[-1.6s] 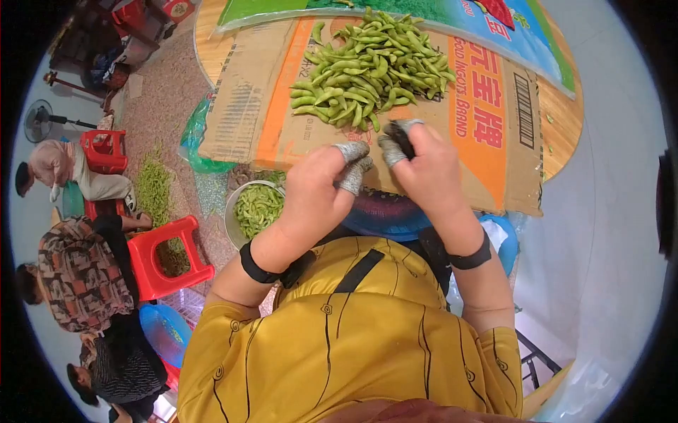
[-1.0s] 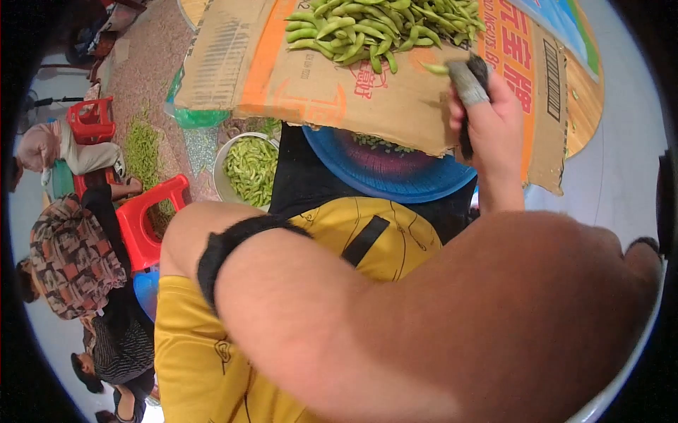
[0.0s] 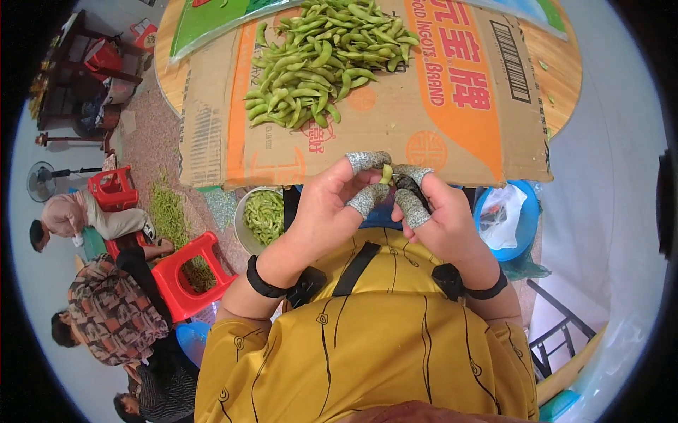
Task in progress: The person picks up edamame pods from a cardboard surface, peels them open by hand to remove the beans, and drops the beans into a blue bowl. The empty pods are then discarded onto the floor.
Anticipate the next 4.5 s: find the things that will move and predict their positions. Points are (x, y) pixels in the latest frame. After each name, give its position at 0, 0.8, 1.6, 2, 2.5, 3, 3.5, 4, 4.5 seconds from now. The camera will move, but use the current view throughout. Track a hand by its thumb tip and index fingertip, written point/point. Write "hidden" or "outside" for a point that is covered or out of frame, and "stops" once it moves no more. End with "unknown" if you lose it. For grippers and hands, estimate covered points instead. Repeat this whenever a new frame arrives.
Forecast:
small black hand tool: (410, 188) (413, 201) (418, 189) (400, 203) (387, 209) (388, 204) (400, 198) (403, 179) (401, 196)
green edamame pod: (387, 173) (395, 194) (388, 212) (378, 212) (369, 213) hidden hidden hidden hidden
left hand: (379, 193)/(384, 162) (384, 211)/(389, 171) (369, 207)/(389, 171) (366, 221)/(376, 188) (357, 223)/(368, 184) (277, 222)/(287, 205) (310, 166)/(311, 155) (365, 197)/(363, 164) (368, 199)/(368, 168)
right hand: (406, 208)/(397, 192) (409, 224)/(390, 205) (403, 206)/(398, 199) (397, 215)/(401, 196) (391, 224)/(389, 205) (393, 214)/(390, 197) (377, 205)/(383, 190) (395, 194)/(388, 183) (397, 217)/(387, 200)

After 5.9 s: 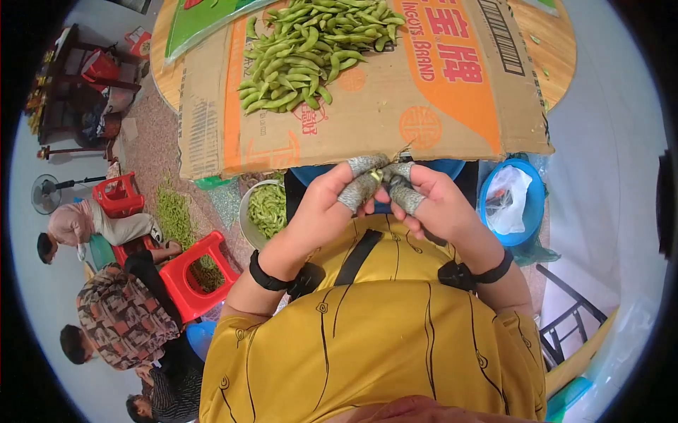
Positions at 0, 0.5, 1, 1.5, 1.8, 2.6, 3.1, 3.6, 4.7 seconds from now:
small black hand tool: (400, 185) (405, 179) (356, 125) (391, 109) (382, 163) (383, 172) (383, 194) (395, 179) (391, 188)
green edamame pod: (310, 100) (310, 100) (310, 100) (350, 106) (342, 173) (357, 156) (363, 190) (376, 168) (369, 198)
left hand: (367, 192)/(381, 165) (353, 196)/(373, 161) (291, 213)/(295, 184) (265, 208)/(265, 192) (327, 183)/(329, 159) (347, 180)/(350, 143) (342, 197)/(360, 168) (365, 183)/(370, 153) (361, 205)/(373, 193)
right hand: (395, 205)/(384, 200) (404, 190)/(410, 176) (350, 137)/(359, 123) (372, 122)/(385, 112) (365, 176)/(367, 159) (382, 192)/(367, 169) (390, 205)/(366, 202) (401, 202)/(379, 186) (378, 211)/(388, 189)

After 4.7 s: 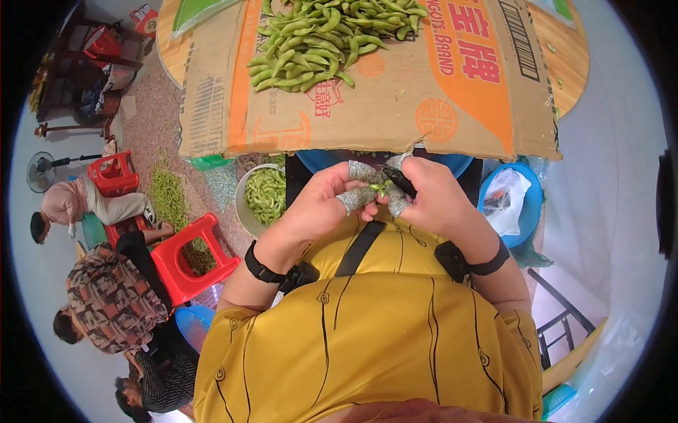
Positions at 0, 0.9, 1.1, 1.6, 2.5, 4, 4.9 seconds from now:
small black hand tool: (399, 180) (417, 196) (417, 175) (418, 179) (415, 175) (396, 95) (402, 161)
green edamame pod: (378, 188) (385, 206) (391, 186) (381, 175) (389, 199) hidden hidden
green edamame pod: (346, 78) (346, 78) (346, 78) (346, 78) (346, 78) (346, 78) (373, 149)
left hand: (368, 195)/(381, 184) (366, 196)/(386, 179) (376, 189)/(387, 167) (368, 174)/(372, 174) (377, 184)/(381, 187) (327, 147)/(329, 127) (376, 166)/(377, 136)
right hand: (385, 203)/(396, 180) (394, 211)/(390, 197) (398, 205)/(391, 195) (398, 183)/(398, 175) (394, 194)/(393, 178) (390, 105)/(397, 96) (400, 177)/(390, 164)

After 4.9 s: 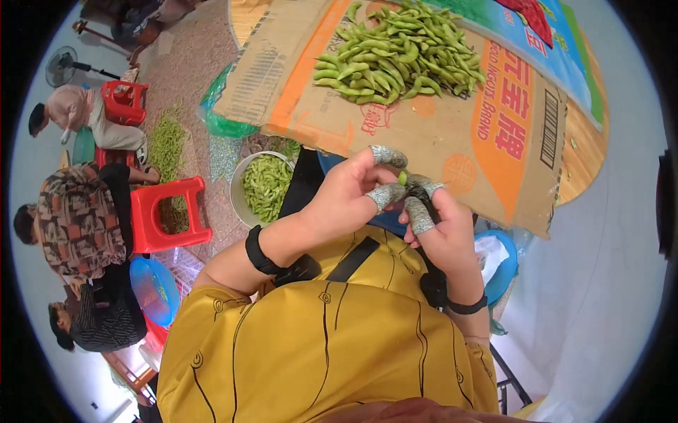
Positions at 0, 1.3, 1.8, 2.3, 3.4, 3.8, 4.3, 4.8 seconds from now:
small black hand tool: (420, 198) (419, 218) (420, 212) (406, 216) (408, 210) (415, 201) (455, 95) (433, 198)
green edamame pod: (402, 179) (401, 204) (395, 211) (385, 217) (382, 212) hidden hidden hidden
left hand: (398, 195)/(407, 169) (397, 191)/(413, 188) (379, 220)/(399, 192) (377, 219)/(396, 185) (378, 210)/(393, 201) (293, 191)/(298, 177) (336, 164)/(337, 146) (400, 186)/(414, 157)
right hand: (413, 211)/(407, 197) (414, 234)/(404, 214) (403, 220)/(418, 210) (385, 228)/(407, 216) (384, 219)/(408, 210) (404, 207)/(408, 191) (436, 96)/(447, 85) (422, 210)/(417, 195)

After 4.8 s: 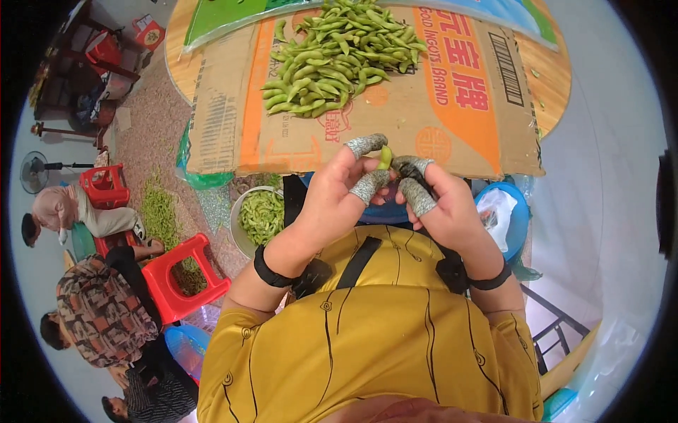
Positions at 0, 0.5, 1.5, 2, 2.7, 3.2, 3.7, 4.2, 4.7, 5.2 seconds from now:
small black hand tool: (414, 177) (400, 176) (403, 188) (405, 190) hidden hidden (345, 200) (377, 208) (417, 188) (359, 53)
green edamame pod: (385, 159) (384, 167) (382, 179) (384, 195) (329, 190) (301, 200) hidden hidden hidden hidden
green edamame pod: hidden hidden hidden hidden hidden hidden (328, 215) (353, 210) (341, 185) hidden
left hand: (379, 177)/(382, 146) (366, 181)/(374, 147) (365, 179)/(381, 165) (364, 211)/(382, 187) (319, 197)/(320, 191) (292, 212)/(292, 201) (245, 232)/(234, 213) (342, 229)/(341, 198) (332, 203)/(337, 184) (260, 244)/(261, 235)
right hand: (408, 192)/(399, 179) (400, 193)/(383, 177) (405, 211)/(385, 193) (396, 204)/(403, 192) (365, 180)/(353, 156) (333, 178)/(323, 153) (335, 215)/(335, 205) (358, 226)/(363, 209) (405, 196)/(412, 184) (370, 67)/(372, 55)

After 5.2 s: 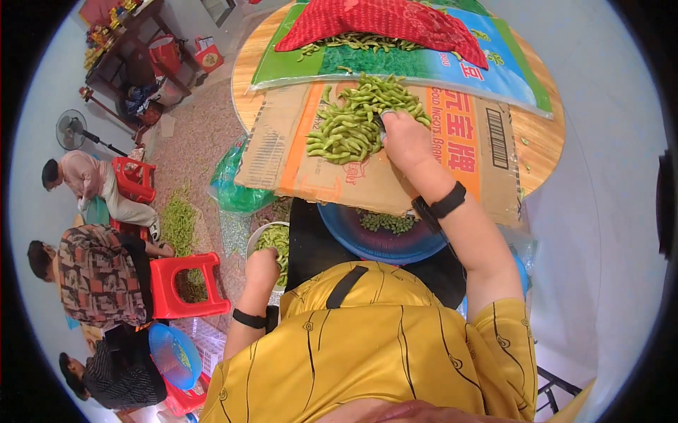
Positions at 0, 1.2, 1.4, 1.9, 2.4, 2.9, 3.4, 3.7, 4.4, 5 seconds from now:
small black hand tool: (380, 122) (407, 177) (411, 191) (411, 206) (406, 210) (412, 215) (411, 219) (407, 222) (410, 211) (399, 230)
green edamame pod: hidden (386, 164) (381, 165) (396, 194) (392, 202) (398, 209) (392, 212) (392, 221) (391, 224) (380, 227)
left hand: (274, 262)/(276, 255) (381, 179)/(388, 170) (379, 180)/(383, 169) (386, 210)/(395, 183) (380, 213)/(389, 190) (385, 216)/(397, 198) (378, 226)/(388, 193) (380, 229)/(390, 198) (383, 225)/(391, 201) (372, 235)/(385, 215)
right hand: (387, 134)/(390, 124) (397, 181)/(405, 180) (402, 201)/(402, 192) (410, 224)/(400, 211) (403, 222)/(393, 213) (413, 228)/(401, 220) (412, 234)/(398, 222) (409, 236)/(392, 220) (397, 218)/(393, 222) (387, 238)/(405, 230)

